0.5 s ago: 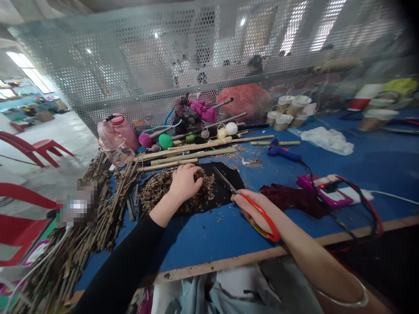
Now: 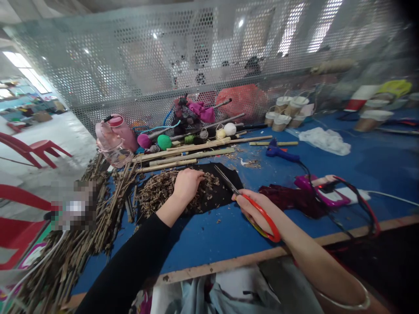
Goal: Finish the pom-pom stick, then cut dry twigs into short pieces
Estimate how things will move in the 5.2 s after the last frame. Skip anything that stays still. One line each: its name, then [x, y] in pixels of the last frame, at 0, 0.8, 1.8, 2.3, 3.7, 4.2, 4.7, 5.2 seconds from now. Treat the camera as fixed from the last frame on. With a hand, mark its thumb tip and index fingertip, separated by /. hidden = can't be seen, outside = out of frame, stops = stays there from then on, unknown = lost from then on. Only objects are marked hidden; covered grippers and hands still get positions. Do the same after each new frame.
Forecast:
red and yellow handled scissors: [244, 199] [228, 203] [224, 207] [226, 205] [225, 204] [217, 202] [227, 200] [220, 204]
left hand: [202, 178]/[204, 175] [196, 186]/[197, 186] [195, 187]/[199, 186] [194, 183]/[192, 178] [191, 188]/[191, 183] [188, 192]/[192, 188] [184, 181]/[183, 174] [191, 187]/[184, 173]
right hand: [236, 195]/[233, 202] [210, 203]/[226, 214] [210, 194]/[214, 212] [215, 189]/[216, 207] [212, 185]/[215, 212] [200, 190]/[210, 208] [213, 191]/[219, 207] [203, 204]/[218, 213]

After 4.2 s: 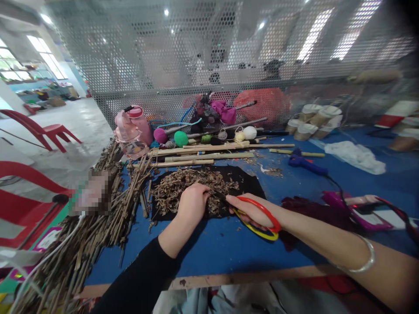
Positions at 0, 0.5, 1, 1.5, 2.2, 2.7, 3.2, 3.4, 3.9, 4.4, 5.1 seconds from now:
red and yellow handled scissors: [244, 209] [257, 209] [248, 213] [238, 205] [227, 197] [225, 199] [224, 197] [223, 195] [223, 197] stops
left hand: [208, 193]/[211, 191] [207, 182]/[205, 174] [212, 190]/[204, 173] [206, 187]/[199, 173] [214, 184]/[210, 184] [224, 192]/[216, 191] [220, 191]/[212, 189] [221, 192]/[213, 190] [217, 191]/[212, 189] [217, 189]/[216, 188] [215, 191]/[215, 190]
right hand: [226, 194]/[232, 214] [243, 197]/[245, 215] [230, 210]/[244, 221] unknown

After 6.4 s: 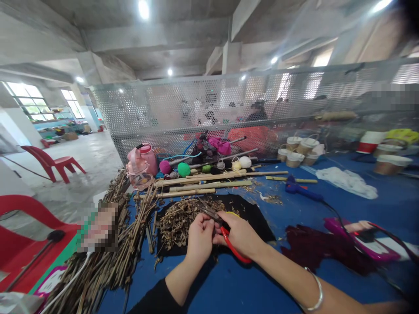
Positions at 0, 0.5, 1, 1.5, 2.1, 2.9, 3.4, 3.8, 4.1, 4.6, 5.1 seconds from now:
left hand: [216, 218]/[214, 220] [215, 217]/[212, 218] [216, 218]/[212, 213] [218, 218]/[215, 218] [213, 215]/[213, 215] [217, 218]/[218, 211] [215, 218]/[219, 214] [218, 214]/[221, 212] [220, 218]/[221, 217] [219, 216]/[217, 213] [219, 217]/[220, 216]
right hand: [212, 238]/[217, 225] [213, 233]/[215, 219] [212, 241]/[213, 213] [210, 239]/[214, 220] [213, 236]/[215, 219] [215, 232]/[215, 220] [213, 234]/[217, 218] [215, 230]/[218, 212] stops

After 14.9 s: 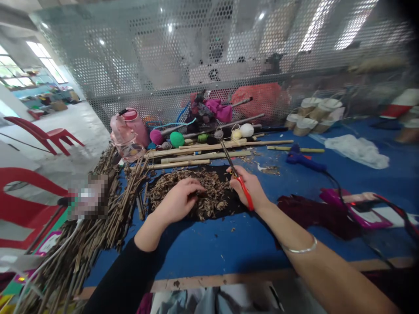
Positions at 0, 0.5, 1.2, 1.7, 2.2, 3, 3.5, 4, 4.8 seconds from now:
red and yellow handled scissors: [238, 176] [255, 170] hidden hidden hidden [251, 169] stops
left hand: [194, 198]/[207, 193] [205, 191]/[209, 184] [229, 188]/[232, 183] [223, 215]/[229, 213] [216, 195]/[216, 198] [226, 206]/[215, 202] [217, 202]/[217, 205] [207, 189]/[211, 184] [223, 178]/[224, 170]
right hand: [229, 180]/[228, 172] [254, 165]/[242, 165] unknown

